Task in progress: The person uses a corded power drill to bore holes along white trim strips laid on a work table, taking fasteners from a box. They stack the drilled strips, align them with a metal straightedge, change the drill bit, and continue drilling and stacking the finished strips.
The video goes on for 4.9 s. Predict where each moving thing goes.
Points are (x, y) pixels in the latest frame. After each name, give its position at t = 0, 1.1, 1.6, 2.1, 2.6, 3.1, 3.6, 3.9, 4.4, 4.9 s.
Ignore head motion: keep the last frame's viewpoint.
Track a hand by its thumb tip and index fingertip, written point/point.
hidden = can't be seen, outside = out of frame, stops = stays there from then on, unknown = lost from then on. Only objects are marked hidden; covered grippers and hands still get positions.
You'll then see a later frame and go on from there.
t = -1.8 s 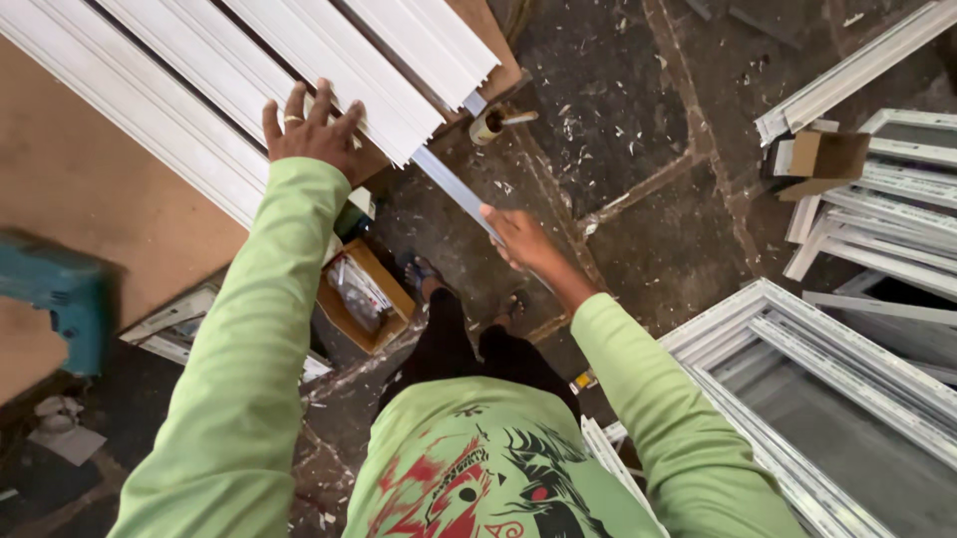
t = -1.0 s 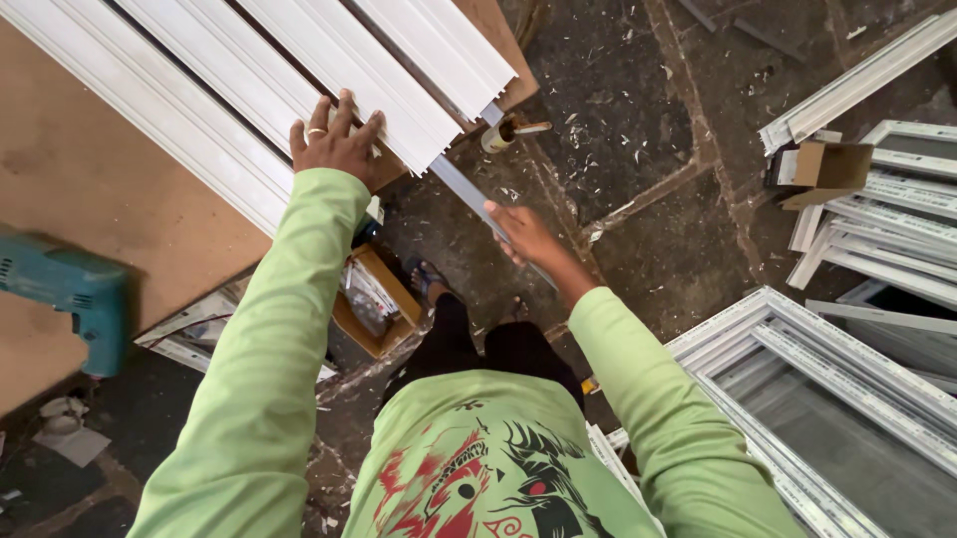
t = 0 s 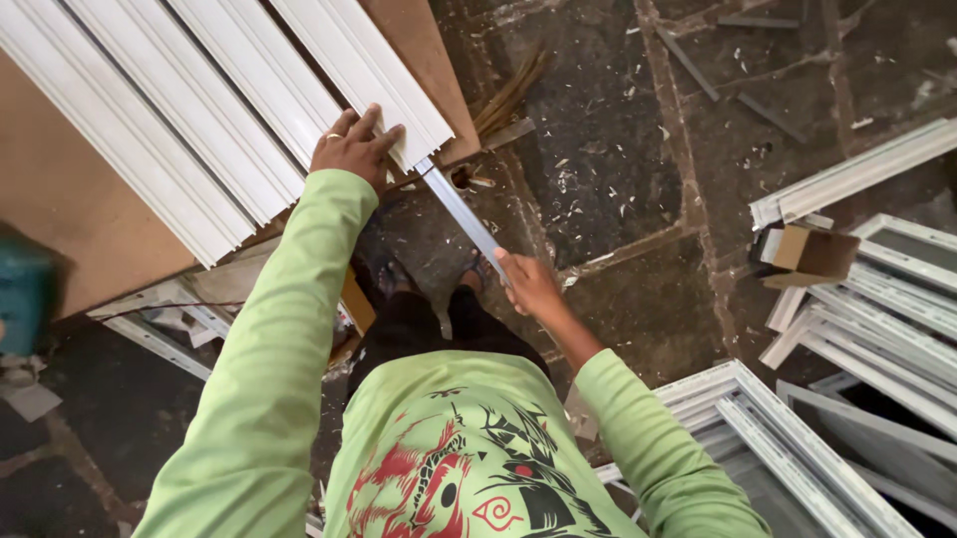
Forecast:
gray metal bar: (487, 247) (472, 248) (460, 247) (451, 239) (459, 243) (484, 251) (558, 242) (519, 165) (452, 67) (527, 135)
short white grooved trim strip: (366, 75) (359, 69) (355, 74) (358, 73) (355, 73) (353, 64) (327, 86) stops
short white grooved trim strip: (262, 78) (262, 78) (262, 78) (262, 78) (262, 78) (262, 78) (267, 82) (262, 89) (235, 119) (220, 89)
left hand: (384, 159)/(402, 128) (367, 165)/(390, 137) (355, 173)/(383, 135) (355, 178)/(384, 138) (386, 175)/(388, 134) (392, 189)/(383, 133) (394, 194)/(376, 143) (399, 206)/(382, 152) (402, 234)/(384, 186) (427, 238)/(416, 230)
right hand: (501, 252)/(504, 282) (479, 243)/(485, 277) (467, 245)/(472, 279) (449, 225)/(456, 259) (452, 223)/(460, 254) (478, 242)/(481, 264) (554, 240)/(557, 253) (513, 168)/(518, 176) (451, 87)/(454, 63) (527, 164)/(529, 155)

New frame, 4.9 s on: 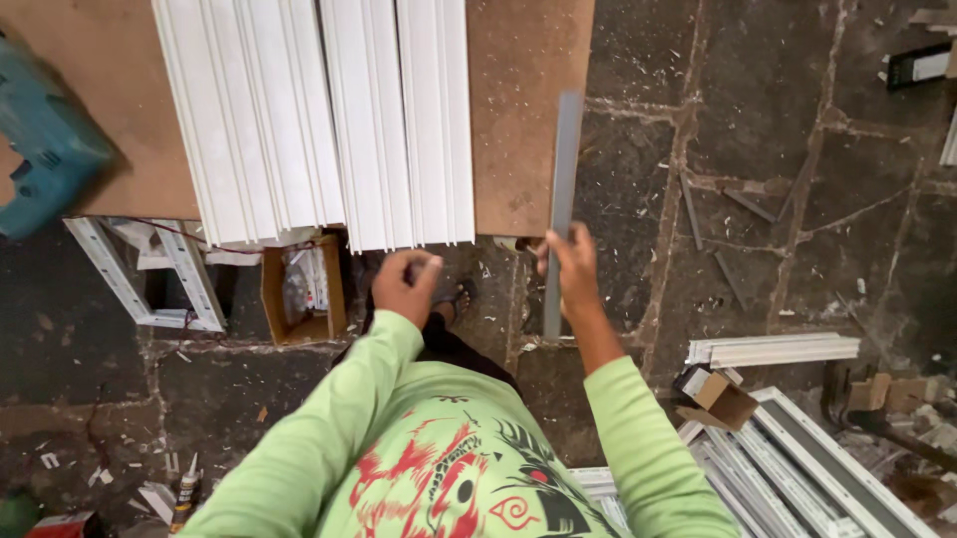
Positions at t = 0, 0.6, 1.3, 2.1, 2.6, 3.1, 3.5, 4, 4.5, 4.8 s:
gray metal bar: (561, 214) (613, 306) (523, 355) (430, 318) (399, 306) (402, 296) (413, 294) (420, 293) (390, 320) (393, 319)
left hand: (435, 261)/(426, 250) (452, 231)/(450, 220) (409, 194)/(417, 191) (391, 202)/(410, 180) (379, 191)/(400, 171) (381, 189)/(404, 170) (387, 189)/(409, 170) (382, 180)/(409, 156) (348, 202)/(361, 141) (356, 214)/(371, 147)
right hand: (551, 238)/(554, 230) (605, 316)/(610, 312) (525, 347)/(528, 344) (431, 330)/(425, 334) (399, 313)/(392, 318) (402, 288)/(396, 295) (413, 277)/(407, 282) (420, 284)/(414, 287) (392, 328)/(388, 335) (394, 324)/(389, 331)

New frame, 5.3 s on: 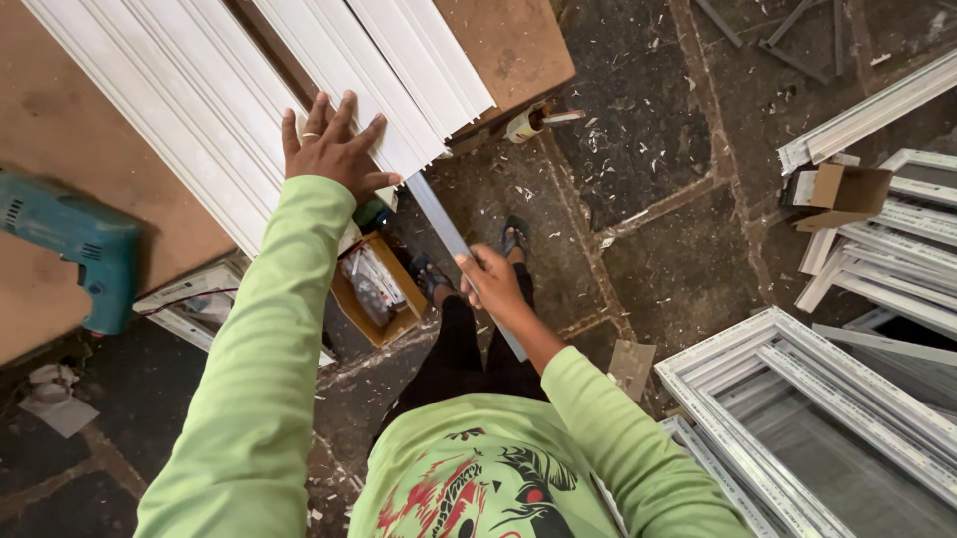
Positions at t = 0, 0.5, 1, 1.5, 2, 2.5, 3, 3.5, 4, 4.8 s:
gray metal bar: (467, 265) (466, 261) (467, 258) (450, 292) (427, 281) (420, 273) (404, 258) (427, 306) (401, 308) (375, 299)
long white grooved trim strip: (239, 82) (239, 82) (239, 82) (239, 82) (283, 108) (276, 102) (285, 108) stops
long white grooved trim strip: (172, 117) (172, 117) (172, 117) (172, 117) (172, 117) (172, 117) (172, 117) (236, 134) (257, 146) (266, 142)
left hand: (405, 186)/(382, 120) (405, 185)/(383, 117) (405, 178)/(383, 116) (294, 182)/(295, 151) (313, 179)/(323, 147) (318, 180)/(328, 148) (318, 179)/(329, 146) (272, 183)/(247, 154) (289, 186)/(262, 153) (293, 184)/(264, 150)
right hand: (461, 256)/(458, 264) (455, 244)/(454, 257) (456, 236)/(456, 249) (455, 287)/(458, 301) (437, 275)/(440, 290) (425, 256)/(425, 269) (402, 232)/(402, 245) (443, 305)/(444, 315) (420, 306)/(422, 317) (380, 278)/(383, 291)

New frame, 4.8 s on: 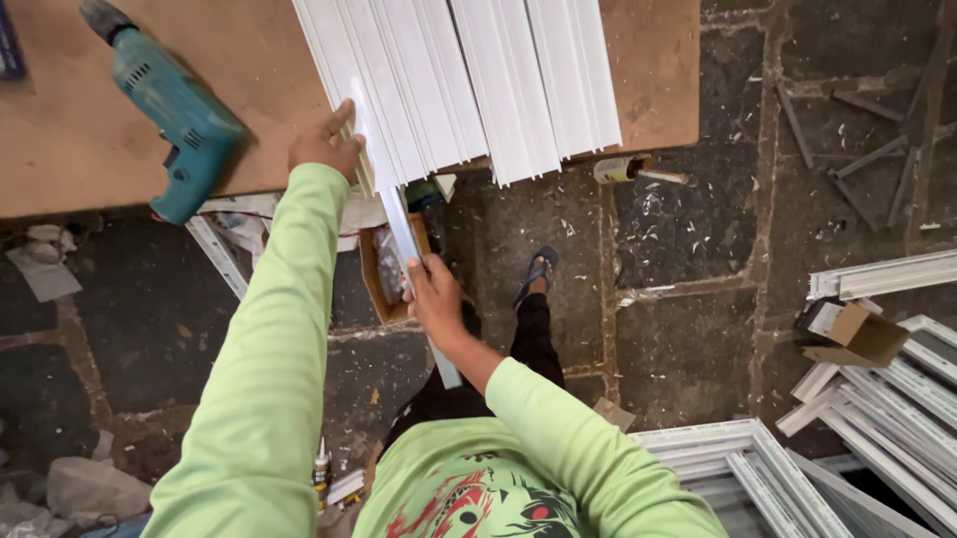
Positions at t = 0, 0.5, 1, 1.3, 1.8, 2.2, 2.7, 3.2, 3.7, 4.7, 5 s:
gray metal bar: (417, 278) (416, 274) (517, 291) (651, 249) outside outside stops
long white grooved trim strip: (362, 93) (358, 86) (341, 56) stops
left hand: (362, 140)/(347, 98) (360, 141)/(345, 101) (334, 139)/(316, 112) (295, 226)/(272, 211) (373, 277)/(360, 266) (235, 181)/(231, 180) (66, 38)/(21, 31) (79, 59)/(71, 48) (41, 63)/(33, 55) (302, 249)/(263, 224) (278, 232)/(238, 220)
right hand: (410, 258)/(406, 271) (409, 255)/(405, 263) (524, 323)/(536, 298) (625, 253)/(638, 241) (605, 26)/outside (614, 87)/(609, 68) (620, 112)/(622, 107) (626, 126)/(630, 121) (676, 165)/(681, 162) (597, 183)/(599, 180) (505, 215)/(505, 210)

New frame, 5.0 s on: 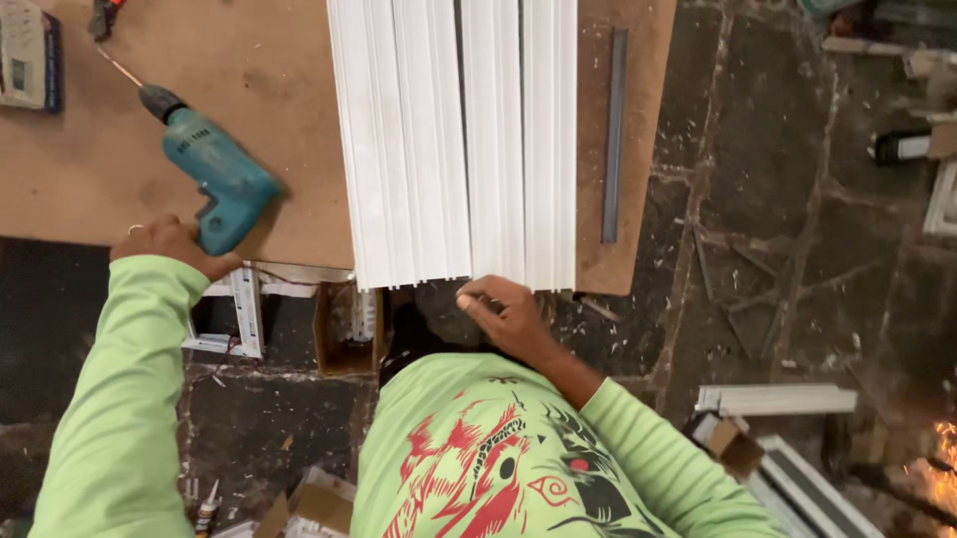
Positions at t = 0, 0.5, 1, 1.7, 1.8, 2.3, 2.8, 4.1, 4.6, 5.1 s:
teal corded power drill: (221, 172) (549, 404) (639, 313) (626, 359) (625, 359) (629, 351) (658, 233) (616, 169) (598, 152) (592, 162)
small handful of screws: hidden hidden hidden (436, 269) (437, 268) (476, 257) (454, 313) hidden hidden hidden
left hand: (235, 263)/(194, 242) (417, 357)/(387, 352) (382, 287)/(377, 270) (424, 251)/(429, 245) (428, 247)/(434, 245) (468, 227)/(476, 237) (457, 279)/(475, 289) (523, 133)/(523, 133) (599, 112)/(575, 94) (563, 123)/(536, 103)
right hand: (464, 301)/(465, 295) (420, 352)/(409, 292) (609, 334)/(608, 280) (613, 381)/(616, 311) (613, 384)/(618, 315) (619, 392)/(652, 337) (657, 277)/(710, 215) (618, 206)/(637, 132) (581, 182)/(591, 99) (575, 181)/(568, 110)

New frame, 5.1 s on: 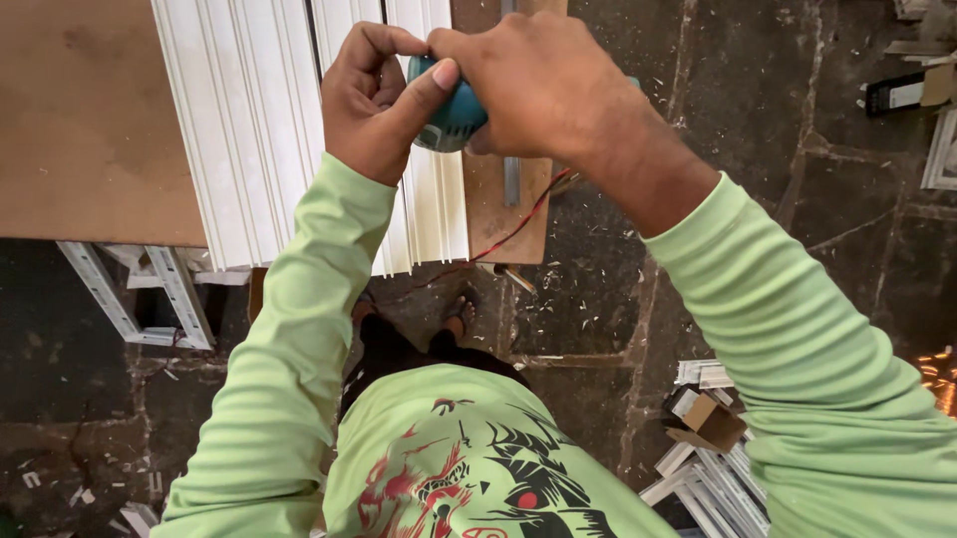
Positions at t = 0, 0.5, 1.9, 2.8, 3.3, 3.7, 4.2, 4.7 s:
teal corded power drill: (446, 108) (455, 107) (557, 202) (526, 275) (530, 227) (506, 186) (509, 198) (510, 200)
small handful of screws: hidden hidden (361, 253) (360, 247) (404, 277) (361, 271) hidden hidden
left hand: (447, 72)/(418, 52) (456, 84)/(422, 65) (350, 237)/(352, 226) (350, 215)/(358, 226) (408, 245)/(418, 251) (354, 243)/(370, 241) (506, 189)/(497, 161) (543, 217)/(518, 187)
right hand: (477, 140)/(453, 57) (479, 109)/(454, 62) (580, 252)/(590, 206) (554, 325)/(566, 284) (545, 277)/(578, 229) (541, 233)/(552, 184) (546, 233)/(534, 165) (598, 229)/(564, 170)

